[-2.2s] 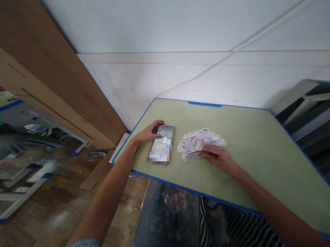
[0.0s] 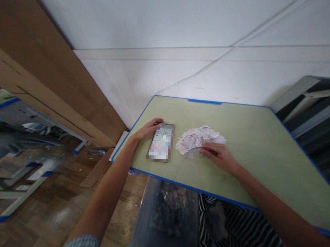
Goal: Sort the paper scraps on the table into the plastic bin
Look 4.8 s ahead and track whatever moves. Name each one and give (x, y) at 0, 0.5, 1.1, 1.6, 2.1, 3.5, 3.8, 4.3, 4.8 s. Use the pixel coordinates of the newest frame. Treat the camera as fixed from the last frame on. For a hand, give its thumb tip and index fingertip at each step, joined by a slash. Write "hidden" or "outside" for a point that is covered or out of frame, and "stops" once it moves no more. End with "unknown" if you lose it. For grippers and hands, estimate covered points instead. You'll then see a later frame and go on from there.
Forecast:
clear plastic protractor: (196, 152) (199, 156) (198, 151) (198, 153) (201, 146) (201, 154) (205, 152) (212, 155) (199, 154)
left hand: (163, 126)/(165, 122) (163, 125)/(165, 122) (163, 126)/(165, 122) (161, 145)/(166, 121) (158, 128)/(158, 122) outside stops
right hand: (202, 149)/(204, 155) (202, 151)/(206, 158) (202, 150)/(206, 157) (202, 151)/(206, 157) (207, 146)/(208, 153) (207, 156)/(204, 158) (212, 154)/(210, 159) (214, 154)/(216, 161) (207, 156)/(203, 159)

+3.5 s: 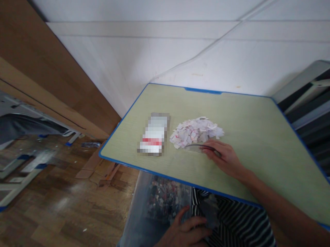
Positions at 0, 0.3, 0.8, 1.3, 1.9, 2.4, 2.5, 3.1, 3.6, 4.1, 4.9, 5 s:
clear plastic protractor: (196, 148) (200, 145) (207, 149) (195, 147) (201, 153) (201, 149) (202, 148) (199, 147) (205, 144) (205, 148) (211, 147) (213, 149)
left hand: outside outside outside outside outside outside outside outside (210, 246)/outside (210, 246)/outside outside outside
right hand: (203, 150)/(199, 151) (207, 147)/(206, 152) (211, 147)/(212, 154) (202, 149)/(198, 152) (208, 151)/(209, 157) (207, 147)/(207, 153) (209, 147)/(211, 154) (207, 148)/(205, 151) (212, 146)/(213, 152) (211, 147)/(214, 154) (216, 146)/(222, 155) (218, 146)/(225, 156)

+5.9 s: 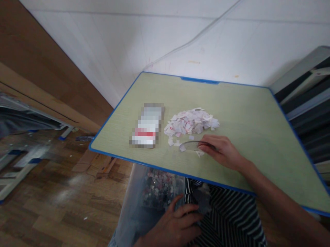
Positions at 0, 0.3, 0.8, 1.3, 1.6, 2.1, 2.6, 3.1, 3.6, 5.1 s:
clear plastic protractor: (191, 145) (196, 142) (198, 138) (202, 141) (204, 142) (205, 140) (201, 143) (191, 148) (183, 140) (191, 135)
right hand: (200, 145)/(202, 150) (203, 141)/(205, 147) (204, 140)/(206, 145) (208, 139)/(214, 147) (209, 141)/(216, 149) (209, 139)/(217, 148) (209, 141)/(213, 149) (197, 148)/(202, 154) (192, 140)/(193, 143) (198, 136)/(200, 142)

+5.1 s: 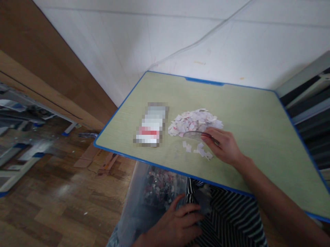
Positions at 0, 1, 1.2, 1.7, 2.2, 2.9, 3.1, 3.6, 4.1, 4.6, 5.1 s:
clear plastic protractor: (195, 135) (192, 139) (193, 139) (199, 143) (205, 144) (211, 138) (207, 142) (218, 173) (226, 170) (200, 138) (189, 145)
small bunch of paper scraps: (201, 150) (200, 150) (200, 150) (200, 152) (202, 153) (206, 153) (206, 154) (217, 183) hidden hidden hidden
left hand: (205, 246)/(198, 234) (203, 246)/(198, 235) (203, 245)/(199, 234) (202, 246)/(199, 234) (201, 245)/(199, 234) (201, 245)/(201, 234) (199, 245)/(201, 233) (198, 246)/(200, 234) outside/(199, 232) (185, 234)/(196, 230) (184, 237)/(195, 231)
right hand: (203, 137)/(204, 143) (198, 137)/(202, 143) (198, 138)/(205, 145) (205, 141)/(213, 148) (209, 142)/(219, 151) (219, 140)/(224, 146) (215, 143)/(218, 149) (226, 174)/(232, 181) (236, 175)/(238, 183) (205, 141)/(208, 150) (196, 148)/(198, 156)

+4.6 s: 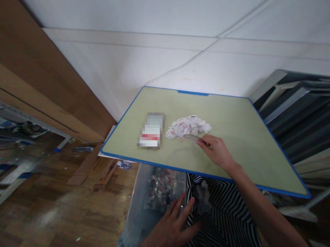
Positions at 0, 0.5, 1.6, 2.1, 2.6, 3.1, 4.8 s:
clear plastic protractor: (193, 139) (185, 146) (173, 157) (186, 148) (213, 123) (207, 133) (179, 115)
right hand: (198, 141)/(201, 149) (191, 147)/(193, 154) (181, 158)/(183, 164) (194, 146)/(193, 151) (216, 125)/(216, 129) (214, 132)/(212, 138) (182, 114)/(178, 117)

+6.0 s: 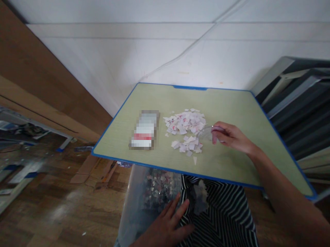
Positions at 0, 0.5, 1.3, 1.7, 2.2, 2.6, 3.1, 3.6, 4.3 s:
clear plastic protractor: (206, 134) (201, 138) (206, 140) (207, 143) (206, 137) (205, 150) (205, 138) (208, 135) (208, 136)
right hand: (210, 133)/(212, 137) (207, 136)/(208, 138) (209, 140)/(212, 144) (211, 141)/(214, 145) (211, 137)/(214, 141) (209, 147)/(210, 150) (210, 138)/(213, 142) (212, 135)/(214, 139) (212, 135)/(216, 140)

